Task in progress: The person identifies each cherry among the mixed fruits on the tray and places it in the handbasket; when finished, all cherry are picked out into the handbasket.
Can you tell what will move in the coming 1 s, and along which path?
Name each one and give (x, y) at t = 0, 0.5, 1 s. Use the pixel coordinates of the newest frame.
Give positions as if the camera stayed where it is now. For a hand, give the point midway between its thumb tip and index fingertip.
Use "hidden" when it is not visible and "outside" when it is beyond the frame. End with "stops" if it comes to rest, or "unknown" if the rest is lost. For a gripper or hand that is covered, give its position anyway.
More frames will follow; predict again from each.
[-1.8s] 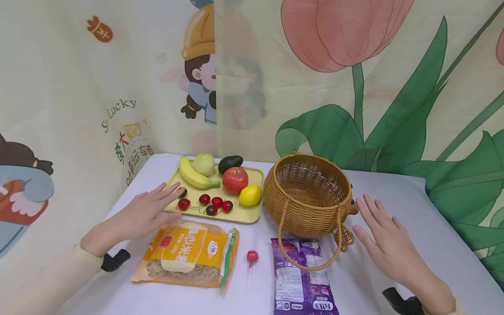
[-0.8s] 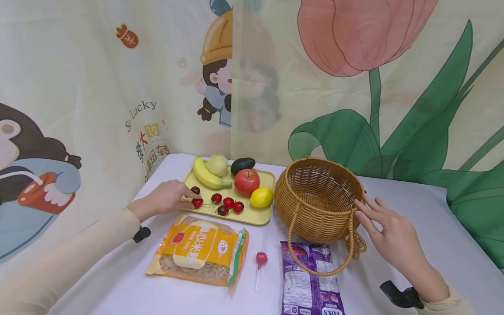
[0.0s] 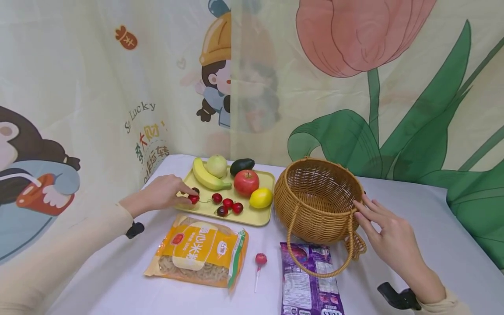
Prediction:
bright red cherry: (193, 199) (194, 172) (250, 154)
left hand: (192, 202) (194, 176) (248, 157)

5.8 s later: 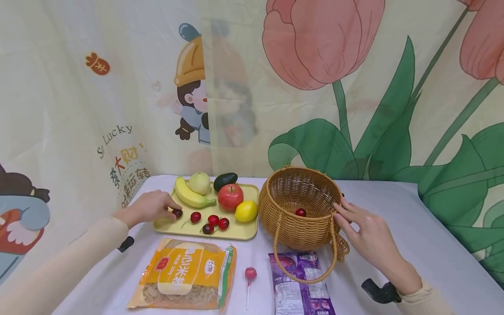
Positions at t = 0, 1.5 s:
dark purple cherry: (177, 213) (226, 132)
left hand: (178, 216) (225, 133)

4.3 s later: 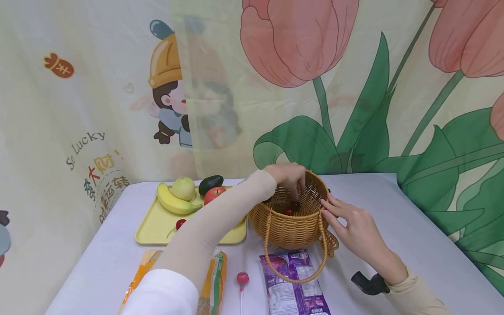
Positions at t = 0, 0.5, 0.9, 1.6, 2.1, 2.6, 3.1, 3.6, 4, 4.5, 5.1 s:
deep red cherry: (180, 224) (180, 224) (180, 224) (180, 224) (180, 224) (180, 224) (184, 224) (183, 224) (178, 224) (186, 186) (258, 166)
left hand: (301, 197) (275, 158) (211, 147) (131, 214) (149, 229) (176, 226) (185, 227) (185, 227) (179, 227) (188, 190) (258, 167)

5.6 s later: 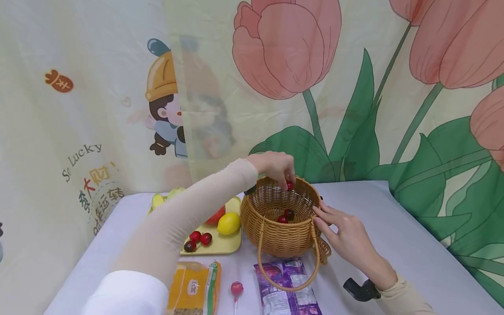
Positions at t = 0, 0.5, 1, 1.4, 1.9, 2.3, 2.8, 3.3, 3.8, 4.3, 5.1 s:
deep red cherry: (289, 186) (290, 200) (285, 206) (279, 208) (271, 211) (265, 213) stops
left hand: (291, 188) (292, 205) (286, 209) (289, 208) (289, 208) (291, 207) (282, 182) (214, 183) (181, 223) (188, 243) (196, 248)

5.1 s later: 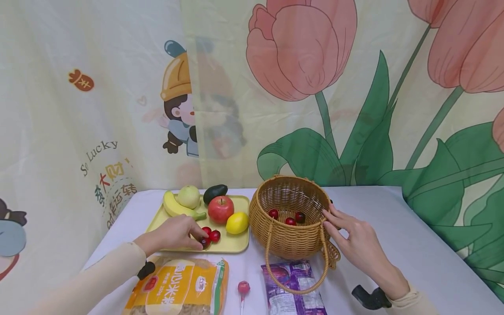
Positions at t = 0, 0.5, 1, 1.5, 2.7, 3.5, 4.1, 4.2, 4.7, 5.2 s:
dark purple cherry: (204, 242) (203, 241) (200, 240) (194, 237) (238, 178) (294, 189) hidden hidden hidden hidden
left hand: (204, 245) (204, 245) (201, 244) (195, 241) (236, 182) (295, 191) (302, 215) stops

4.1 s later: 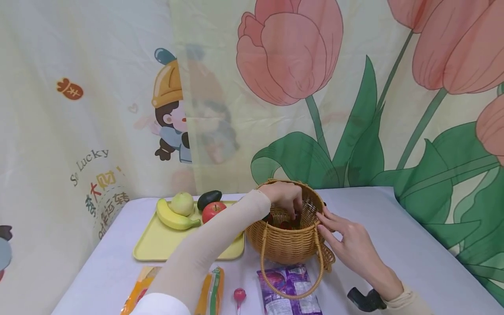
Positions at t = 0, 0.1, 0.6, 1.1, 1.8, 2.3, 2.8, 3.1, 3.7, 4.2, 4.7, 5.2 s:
left hand: (297, 219) (297, 218) (297, 218) (295, 217) (300, 204) (261, 187) (209, 206) (205, 220) (195, 238) (198, 240) (198, 240) (196, 235)

